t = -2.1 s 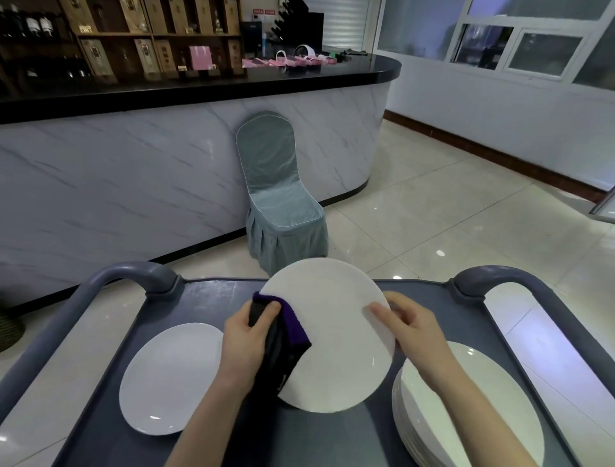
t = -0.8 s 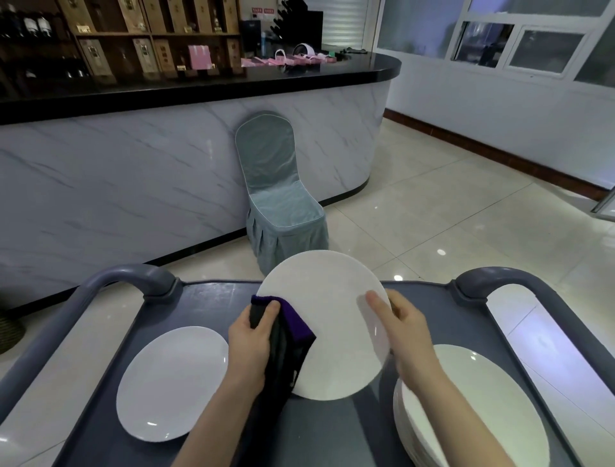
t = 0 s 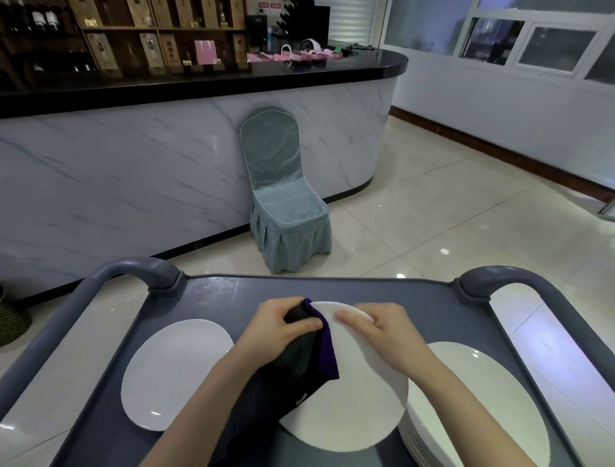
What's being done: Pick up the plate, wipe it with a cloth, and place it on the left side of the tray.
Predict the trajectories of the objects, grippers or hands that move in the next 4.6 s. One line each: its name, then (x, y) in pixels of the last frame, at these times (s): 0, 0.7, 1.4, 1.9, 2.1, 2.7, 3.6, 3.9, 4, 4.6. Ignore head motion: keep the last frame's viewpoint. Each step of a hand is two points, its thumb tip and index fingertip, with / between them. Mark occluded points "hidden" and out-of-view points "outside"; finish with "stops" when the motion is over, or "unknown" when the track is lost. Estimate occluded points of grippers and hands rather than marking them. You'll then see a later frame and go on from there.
white round plate: (338, 376) (336, 359) (334, 361) (329, 318) (341, 363) (314, 311) (334, 335) (344, 334) (335, 344) (332, 345)
black and purple cloth: (283, 376) (281, 361) (277, 365) (287, 361) (281, 368) (276, 358) (291, 350) (280, 346) (273, 352) (267, 355)
left hand: (319, 320)/(318, 320) (307, 309)/(308, 309) (302, 310)/(306, 312) (283, 300)/(287, 301) (312, 312)/(316, 315) (269, 303)/(274, 302) (295, 300)/(300, 271) (338, 316)/(348, 281) (319, 293)/(327, 264) (314, 300)/(319, 267)
right hand: (339, 311)/(368, 335) (339, 305)/(339, 314) (340, 304)/(355, 322) (368, 294)/(359, 310) (345, 301)/(365, 323) (364, 316)/(377, 286) (337, 337)/(333, 349) (361, 294)/(356, 335) (354, 305)/(354, 349) (350, 299)/(347, 343)

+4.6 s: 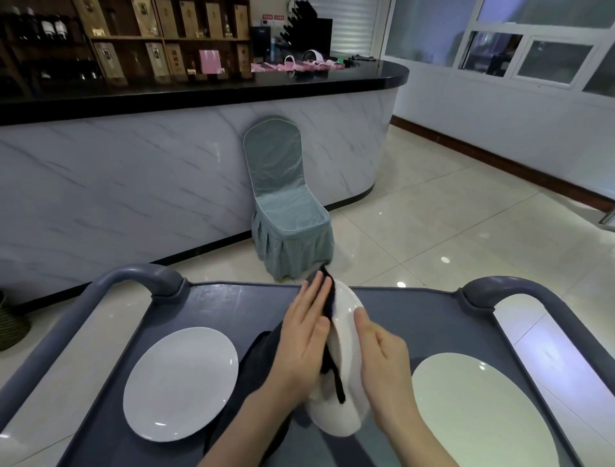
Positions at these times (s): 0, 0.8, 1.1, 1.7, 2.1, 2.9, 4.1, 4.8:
white round plate: (339, 356) (342, 365) (359, 328) (363, 322) (370, 321) (366, 357) (365, 348) (361, 340)
black and purple cloth: (274, 366) (270, 365) (255, 381) (283, 382) (291, 380) (302, 361) (298, 377) (282, 391)
left hand: (321, 310)/(326, 277) (328, 315)/(337, 281) (312, 352)/(313, 311) (359, 376)/(363, 332) (362, 378)/(365, 331) (370, 329)/(377, 290) (350, 339)/(350, 303) (319, 363)/(323, 343)
right hand: (357, 310)/(354, 354) (371, 306)/(356, 341) (412, 286)/(388, 300) (407, 296)/(386, 303) (414, 297)/(390, 302) (384, 310)/(353, 317) (401, 309)/(385, 339) (368, 315)/(370, 345)

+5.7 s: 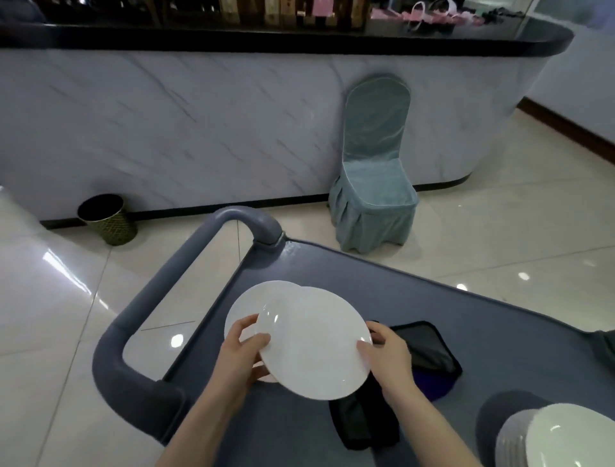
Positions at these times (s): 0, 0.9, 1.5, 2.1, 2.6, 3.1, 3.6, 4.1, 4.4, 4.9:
white round plate: (314, 343) (274, 329) stops
black and purple cloth: (394, 380) (394, 380) (394, 380) (394, 380) (394, 380) (394, 380) (385, 375) (430, 371) (456, 399) (441, 392)
white round plate: (579, 445) (579, 445) (579, 445) (579, 445) outside (527, 431) (491, 414) (456, 409) (439, 389) (439, 378)
left hand: (267, 340)/(264, 319) (227, 333)/(230, 310) (279, 327)/(289, 311) (547, 448)/(534, 416) outside/(552, 430) (504, 407)/(517, 386) (408, 387)/(404, 363) (459, 333)/(452, 329) (500, 423)/(495, 415) (488, 394)/(507, 363)
right hand: (360, 345)/(358, 327) (324, 330)/(312, 326) (371, 335)/(366, 323) outside outside outside (584, 413)/(568, 408) (547, 399)/(525, 409) (533, 385)/(507, 400) (536, 378)/(512, 369)

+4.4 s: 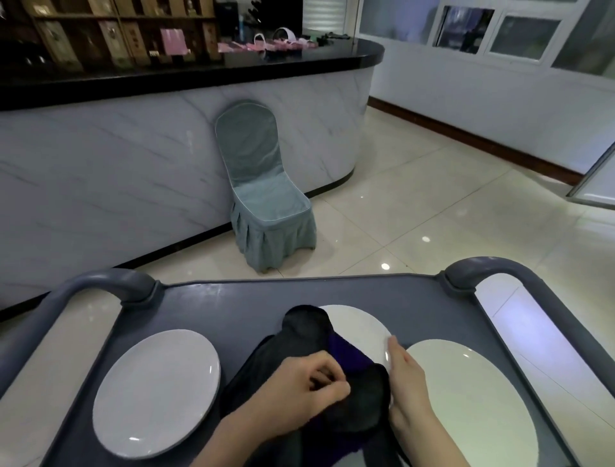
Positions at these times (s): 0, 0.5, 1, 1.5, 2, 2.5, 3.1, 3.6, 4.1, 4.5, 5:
black and purple cloth: (307, 385) (301, 383) (299, 386) (302, 386) (296, 389) (295, 378) (296, 356) (302, 370) stops
white round plate: (341, 373) (334, 364) (324, 366) (328, 368) (331, 363) (336, 351) (334, 344) (335, 351) (321, 380) (347, 346) (338, 355)
left hand: (349, 388)/(345, 383) (344, 366)/(351, 332) (334, 326)/(317, 312) (351, 354)/(355, 313) (349, 376)/(346, 330) (338, 367)/(338, 322) (338, 352)/(340, 308) (371, 357)/(376, 311) (348, 333)/(351, 290) (345, 384)/(359, 339) (360, 389)/(374, 342)
right hand: (386, 339)/(378, 359) (381, 333)/(365, 333) (373, 332)/(356, 330) (377, 334)/(356, 335) (389, 332)/(367, 342) (398, 313)/(383, 338) (392, 303)/(383, 334) (386, 292)/(368, 312) (369, 314)/(356, 342) (409, 305)/(395, 333) (395, 305)/(374, 328)

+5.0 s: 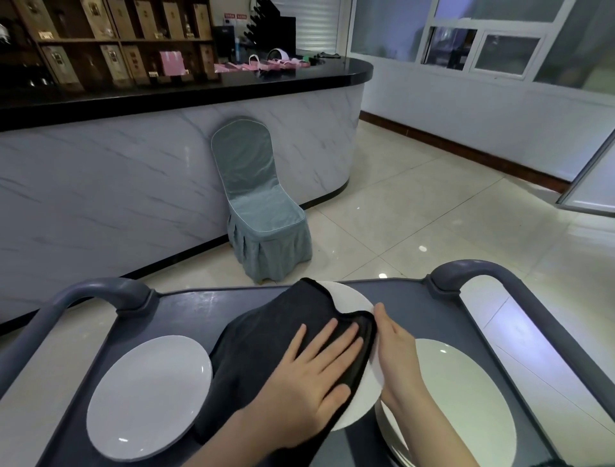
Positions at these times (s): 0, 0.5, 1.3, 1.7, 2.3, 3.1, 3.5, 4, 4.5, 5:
black and purple cloth: (283, 366) (263, 384) (265, 387) (263, 399) (264, 391) (262, 402) (264, 400) (275, 399) (253, 398) (259, 412)
white round plate: (325, 356) (321, 384) (325, 363) (331, 398) (314, 358) (323, 397) (321, 377) (302, 337) (315, 384) (315, 397)
left hand: (342, 384)/(355, 339) (314, 306)/(304, 311) (274, 309)/(276, 324) (311, 330)/(298, 338) (266, 310)/(266, 327) (300, 330)/(285, 345) (281, 316)/(275, 334) (245, 319)/(258, 335) (291, 327)/(279, 343) (292, 335)/(282, 349)
right hand: (374, 304)/(355, 326) (336, 319)/(323, 318) (359, 304)/(346, 299) (330, 326)/(319, 336) (348, 300)/(347, 308) (314, 322)/(342, 344) (331, 305)/(361, 329) (356, 305)/(361, 338) (299, 320)/(333, 336) (300, 331)/(329, 350)

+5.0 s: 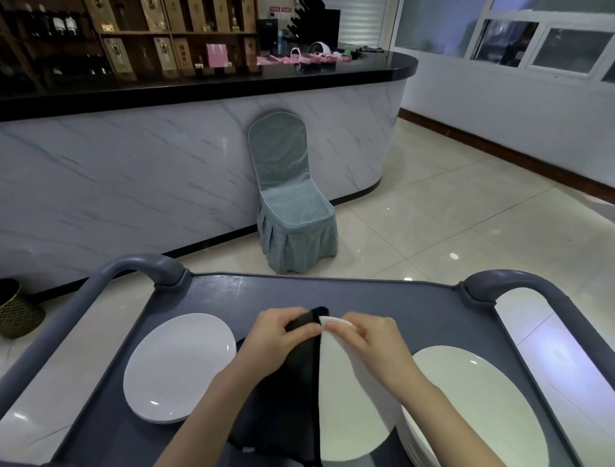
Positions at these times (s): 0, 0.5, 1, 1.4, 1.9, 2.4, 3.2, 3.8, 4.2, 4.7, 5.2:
black and purple cloth: (281, 395) (277, 380) (280, 382) (275, 382) (275, 385) (276, 381) (283, 385) (246, 367) (277, 351) (282, 344) (286, 345)
white round plate: (336, 388) (327, 346) (331, 344) (335, 382) (329, 350) (330, 348) (326, 327) (317, 332) (307, 321) (333, 341) (336, 346)
left hand: (318, 325)/(306, 337) (275, 306)/(280, 325) (279, 308)/(288, 320) (308, 320)/(297, 335) (278, 307)/(280, 328) (279, 304)/(285, 320) (272, 311)/(280, 325) (263, 299)/(271, 310) (273, 277)/(289, 286) (320, 297)/(319, 266) (322, 287)/(326, 256)
right hand: (326, 321)/(353, 344) (368, 303)/(365, 314) (371, 294)/(372, 322) (327, 321)/(346, 341) (359, 302)/(358, 320) (372, 303)/(374, 335) (374, 300)/(359, 319) (340, 360)/(314, 346) (309, 344)/(297, 323) (346, 296)/(324, 328) (346, 297)/(322, 325)

